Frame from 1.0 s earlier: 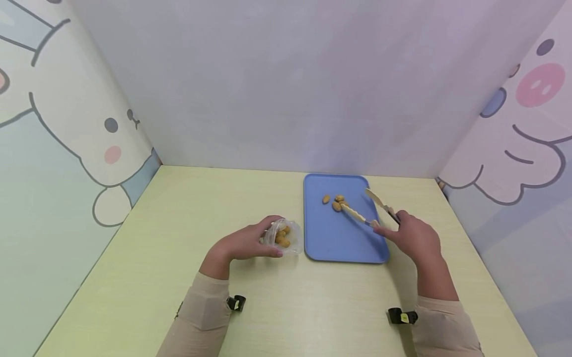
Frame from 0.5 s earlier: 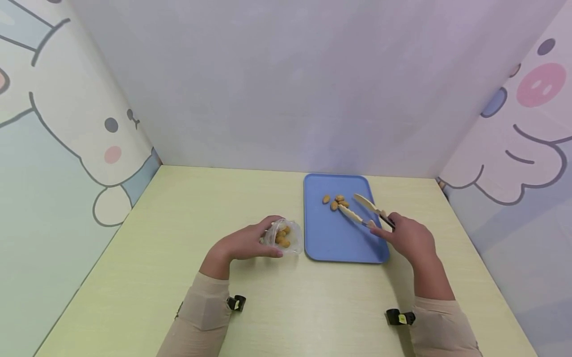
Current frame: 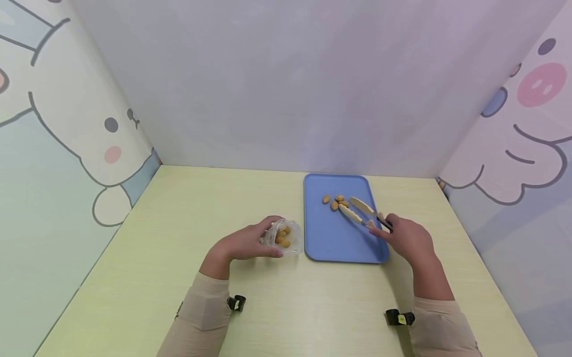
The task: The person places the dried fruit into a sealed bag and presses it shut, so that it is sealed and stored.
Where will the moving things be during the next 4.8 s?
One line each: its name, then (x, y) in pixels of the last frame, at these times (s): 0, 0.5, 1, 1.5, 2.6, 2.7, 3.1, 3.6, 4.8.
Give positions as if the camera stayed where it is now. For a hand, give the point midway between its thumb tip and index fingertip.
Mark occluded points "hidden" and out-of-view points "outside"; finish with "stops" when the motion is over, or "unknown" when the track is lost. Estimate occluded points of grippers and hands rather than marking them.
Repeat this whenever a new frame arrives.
cream-tipped tongs with black handles: (369, 216) (368, 218) (367, 218) (367, 218) (364, 216) (364, 216) (361, 216) (360, 219) (355, 226)
oval tan dried fruit: (345, 203) (345, 203) (344, 204) (344, 205) (337, 201) (335, 201) (331, 202) (328, 206) (320, 214)
right hand: (383, 235) (382, 235) (382, 236) (382, 236) (381, 234) (381, 233) (380, 235) (379, 237) (374, 242)

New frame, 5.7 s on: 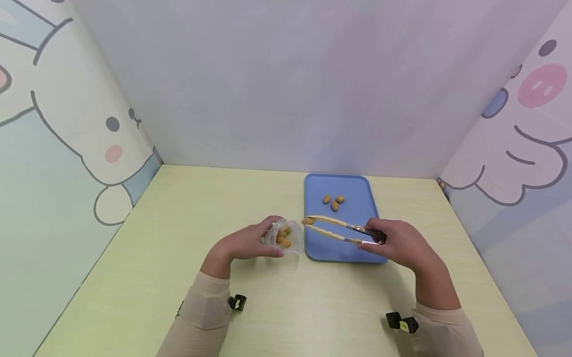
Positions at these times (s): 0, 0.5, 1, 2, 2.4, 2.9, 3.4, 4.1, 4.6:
cream-tipped tongs with black handles: (348, 232) (344, 236) (339, 239) (337, 230) (347, 219) (358, 210) (362, 213) (361, 219) (361, 220)
oval tan dried fruit: (308, 221) (303, 226) (297, 229) hidden hidden hidden hidden hidden hidden
right hand: (367, 247) (362, 249) (356, 252) (354, 248) (362, 235) (371, 224) (374, 226) (375, 238) (377, 239)

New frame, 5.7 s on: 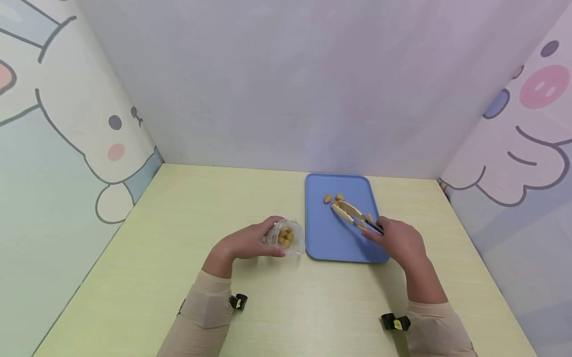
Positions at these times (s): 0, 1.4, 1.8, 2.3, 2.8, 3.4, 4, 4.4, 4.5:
cream-tipped tongs with black handles: (359, 220) (357, 218) (355, 219) (353, 219) (350, 222) (348, 224) (345, 227) (343, 231) (342, 232)
oval tan dried fruit: (336, 206) (329, 203) (326, 204) (323, 205) (319, 209) (315, 212) (309, 215) (306, 220) (305, 221)
right hand: (375, 238) (377, 236) (375, 236) (374, 237) (373, 239) (371, 241) (367, 243) (365, 247) (364, 247)

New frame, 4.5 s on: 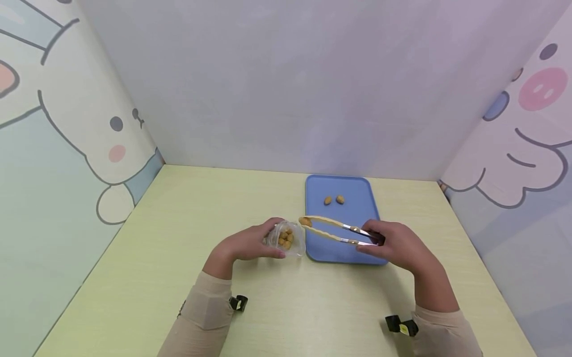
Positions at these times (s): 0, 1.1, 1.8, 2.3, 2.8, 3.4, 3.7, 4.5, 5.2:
cream-tipped tongs with black handles: (341, 233) (335, 240) (329, 242) (329, 241) (346, 217) (367, 205) (369, 208) (365, 213) (360, 215)
oval tan dried fruit: (305, 222) (294, 231) (290, 233) (294, 240) (294, 240) (294, 240) (294, 240) (294, 240) hidden
right hand: (364, 248) (354, 254) (346, 255) (349, 257) (364, 236) (376, 219) (381, 221) (377, 230) (371, 233)

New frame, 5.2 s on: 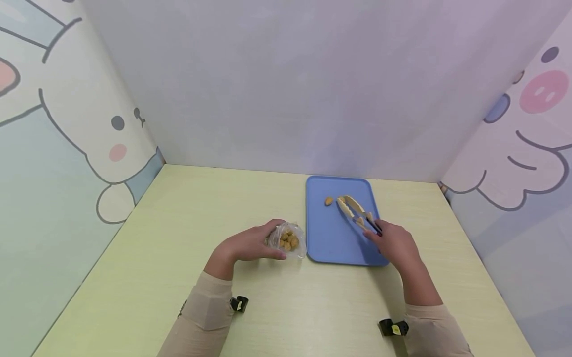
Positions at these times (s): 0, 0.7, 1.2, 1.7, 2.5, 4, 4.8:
cream-tipped tongs with black handles: (360, 216) (361, 214) (359, 212) (357, 212) (352, 216) (343, 228) (339, 237)
oval tan dried fruit: (342, 200) (342, 198) (338, 195) (335, 194) (326, 199) (311, 214) (302, 226)
right hand: (372, 234) (374, 228) (372, 226) (372, 225) (368, 229) (362, 243) (360, 250)

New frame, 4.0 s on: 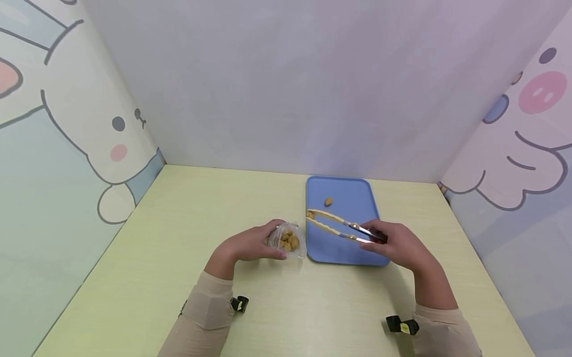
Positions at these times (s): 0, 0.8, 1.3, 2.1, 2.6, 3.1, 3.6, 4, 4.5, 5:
cream-tipped tongs with black handles: (343, 228) (339, 237) (335, 241) (326, 243) (322, 245) (334, 242) (346, 226) (350, 219) (356, 213) (355, 215)
oval tan dried fruit: (311, 214) (302, 226) (298, 231) (288, 233) hidden hidden hidden hidden hidden hidden
right hand: (362, 242) (360, 250) (356, 252) (345, 253) (342, 254) (355, 252) (363, 241) (368, 238) (369, 226) (368, 233)

